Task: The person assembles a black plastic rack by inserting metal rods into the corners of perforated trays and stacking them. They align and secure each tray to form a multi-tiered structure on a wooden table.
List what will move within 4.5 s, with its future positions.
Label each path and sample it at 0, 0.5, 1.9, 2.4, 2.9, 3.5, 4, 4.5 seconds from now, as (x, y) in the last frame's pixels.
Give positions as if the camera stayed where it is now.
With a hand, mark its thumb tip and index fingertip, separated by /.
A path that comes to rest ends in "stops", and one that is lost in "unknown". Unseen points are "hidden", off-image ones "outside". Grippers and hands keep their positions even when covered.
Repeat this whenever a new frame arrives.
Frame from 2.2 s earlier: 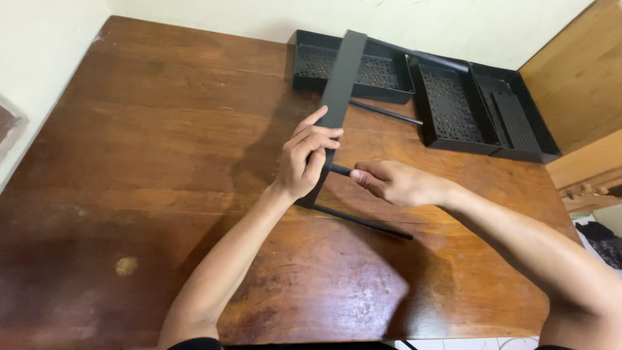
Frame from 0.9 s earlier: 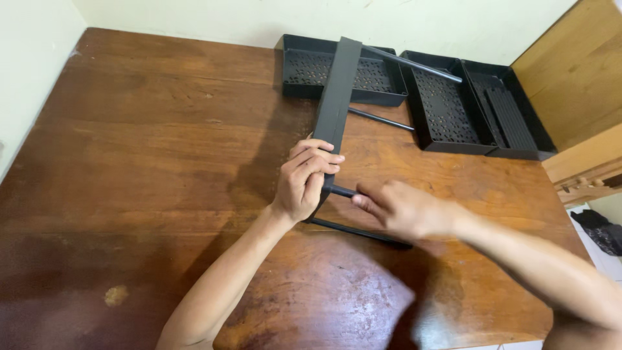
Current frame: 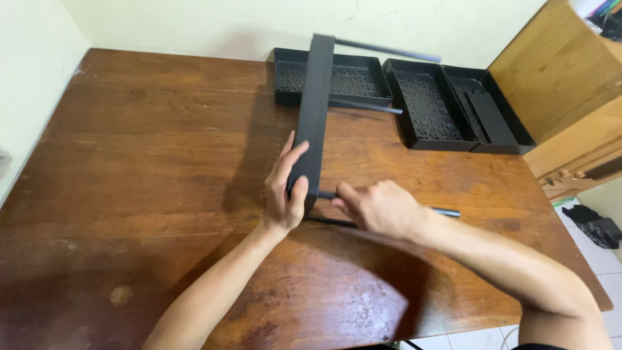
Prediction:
black perforated base tray: (311, 122) (316, 93) (314, 68) (313, 67) (317, 58) (319, 60) (317, 58) (318, 63)
black metal rod: (389, 204) (364, 186) (356, 169) (362, 164) (359, 159) (356, 162) stops
black metal rod: (345, 223) (357, 149) (364, 109) (365, 105) (365, 101) (364, 103) stops
black metal rod: (388, 50) hidden (425, 44) (428, 39) (424, 38) (431, 44) (427, 37) (429, 45)
black metal rod: (365, 106) hidden outside outside outside outside outside outside
left hand: (302, 178)/(303, 146) (302, 172)/(308, 147) (352, 2)/outside (340, 2)/outside (343, 2)/(340, 5) (350, 1)/(345, 4) outside outside
right hand: (336, 207)/(351, 201) (324, 186)/(336, 181) (371, 36)/(382, 28) (368, 37)/(377, 17) (368, 38)/(376, 25) (368, 31)/(378, 29) (366, 20)/(381, 33) (357, 24)/(372, 44)

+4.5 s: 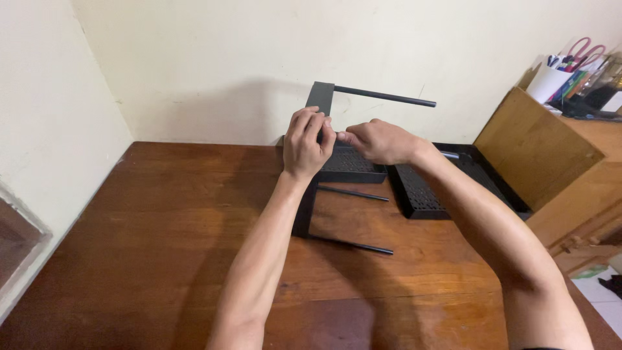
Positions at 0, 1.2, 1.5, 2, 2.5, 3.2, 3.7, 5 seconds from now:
black perforated base tray: (311, 163) (321, 212) (321, 213) (326, 211) (325, 210) (330, 214) (330, 208) (247, 244)
black metal rod: (350, 244) (364, 193) (364, 201) (370, 197) (370, 198) (375, 204) (372, 202) (297, 161)
black metal rod: (354, 193) (366, 167) (369, 160) (375, 154) (374, 153) (384, 163) (381, 160) (229, 171)
black metal rod: (397, 146) (382, 296) (371, 307) (380, 309) (377, 311) (382, 316) (372, 312) (302, 254)
black metal rod: (385, 96) (403, 264) (401, 268) (397, 265) (408, 273) (410, 283) (408, 280) (184, 240)
left hand: (327, 120)/(326, 120) (328, 272)/(315, 253) (330, 262)/(329, 254) (336, 256)/(334, 257) (337, 257)/(331, 262) (336, 260)/(332, 264) (337, 259)/(331, 261) (195, 280)/(191, 276)
right hand: (339, 135)/(354, 147) (349, 307)/(351, 299) (363, 279)/(356, 257) (342, 271)/(347, 273) (356, 280)/(372, 275) (351, 284)/(366, 279) (356, 280)/(371, 272) (340, 281)/(333, 253)

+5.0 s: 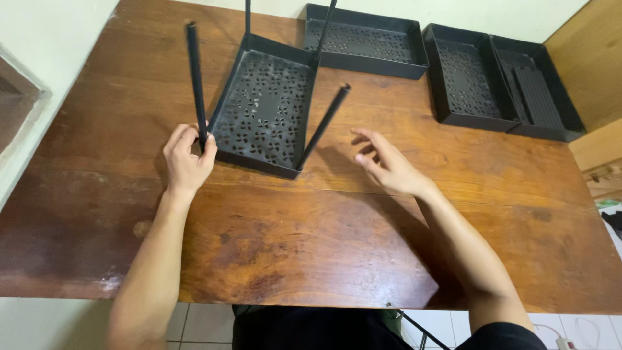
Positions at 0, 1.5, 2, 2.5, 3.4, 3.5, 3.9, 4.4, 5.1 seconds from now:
black perforated base tray: (265, 107) (241, 102) (248, 101) (405, 130) stops
black perforated tray: (363, 42) (363, 42) (369, 21) outside outside outside outside outside hidden
black metal rod: (327, 24) (325, 25) (334, 13) (538, 25) stops
black metal rod: (248, 15) (168, 15) outside (353, 9) stops
black metal rod: (324, 126) (323, 117) (328, 131) (536, 143) stops
black metal rod: (197, 86) (101, 76) (108, 88) (323, 119) stops
left hand: (210, 136)/(205, 131) (168, 134)/(140, 118) (179, 138)/(151, 121) (198, 142)/(174, 127) (309, 134)/(273, 109) (316, 110)/(279, 83) (329, 105)/(339, 110) (380, 33)/(357, 15) outside
right hand: (359, 159)/(356, 132) (398, 84)/(408, 73) (401, 88)/(414, 83) (409, 87)/(423, 85) (521, 71)/(539, 70) (531, 82)/(548, 82) (556, 98)/(579, 94) (585, 105)/(620, 100) outside

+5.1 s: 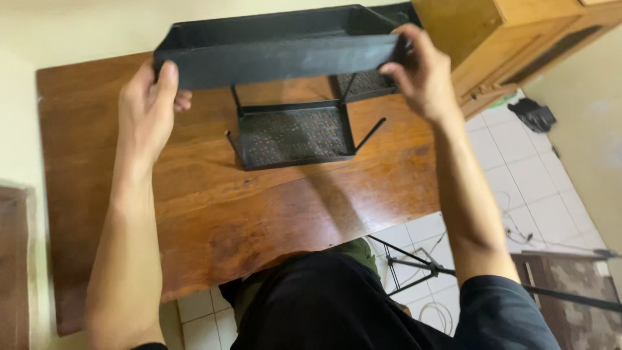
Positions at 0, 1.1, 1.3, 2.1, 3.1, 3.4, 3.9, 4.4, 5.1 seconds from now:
black perforated base tray: (295, 135) (295, 135) (295, 135) (295, 135) (295, 135) (295, 135) (295, 135) (295, 135) (259, 164)
black perforated tray: (284, 49) (285, 24) (284, 27) (298, 73) (295, 92) (299, 90) (281, 87) (290, 86) (264, 101)
black metal rod: (370, 134) (370, 134) (370, 134) (370, 134) (370, 134) (370, 134) (370, 134) (370, 134) (321, 183)
left hand: (171, 65)/(181, 65) (174, 45)/(186, 69) (176, 50)/(187, 75) (207, 106)/(207, 108) (211, 132)/(214, 126) (212, 134)/(217, 128) (227, 146)/(224, 139) (222, 138)/(195, 119) (190, 124)/(188, 113)
right hand: (381, 66)/(400, 32) (373, 21)/outside (374, 22)/outside (379, 106)/(389, 83) (384, 121)/(396, 107) (288, 146)/(282, 123) (229, 139)/(201, 120) (234, 140)/(209, 113) (333, 171)/(328, 158)

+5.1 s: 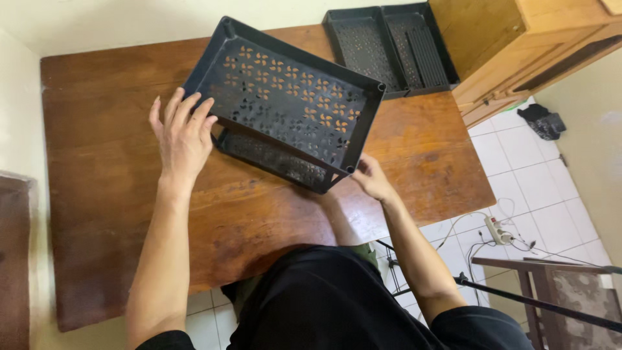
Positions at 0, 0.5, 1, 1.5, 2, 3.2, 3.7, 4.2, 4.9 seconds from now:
black perforated base tray: (277, 160) (253, 154) (231, 141) (264, 169) (259, 178) (264, 157) (257, 151) (256, 157) (264, 166)
black perforated tray: (284, 95) (273, 100) (251, 91) (226, 76) (220, 72) (239, 100) (237, 95) (250, 98) (246, 106)
black metal rod: (336, 181) (321, 188) (295, 181) (285, 161) (277, 160) hidden hidden hidden hidden
black metal rod: (240, 151) (240, 151) (184, 107) (186, 140) (187, 172) hidden hidden hidden hidden
left hand: (211, 117)/(209, 105) (327, 182)/(334, 169) (295, 178)/(291, 168) (264, 151)/(260, 130) (277, 139)/(281, 121) (227, 189)/(223, 183) (180, 116)/(134, 109) (195, 114)/(147, 90) (265, 119)/(247, 91)
right hand: (348, 170)/(343, 156) (330, 189)/(323, 182) (308, 180)/(304, 169) (287, 163)/(279, 151) (279, 166)/(270, 161) (321, 39)/(322, 20) (309, 58)/(317, 43) (319, 91)/(337, 51) (301, 74)/(322, 94)

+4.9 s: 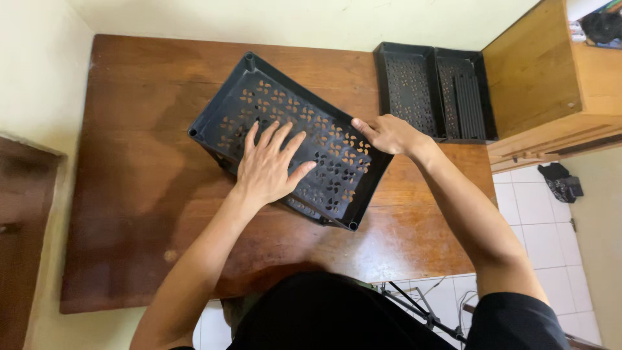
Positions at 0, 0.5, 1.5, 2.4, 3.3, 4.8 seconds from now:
black perforated base tray: (296, 202) (281, 206) (331, 196) (298, 197) (296, 185) (260, 159)
black perforated tray: (294, 141) (291, 144) (308, 159) (310, 142) (320, 136) (349, 119)
left hand: (312, 164)/(300, 131) (292, 155)/(289, 128) (321, 175)/(305, 135) (264, 160)/(250, 126) (232, 87)/(233, 108) (332, 213)/(324, 205)
right hand: (355, 120)/(370, 139) (355, 142)/(360, 120) (381, 91)/(382, 85) (362, 148)/(383, 114) (381, 101)/(389, 119) (382, 159)/(377, 157)

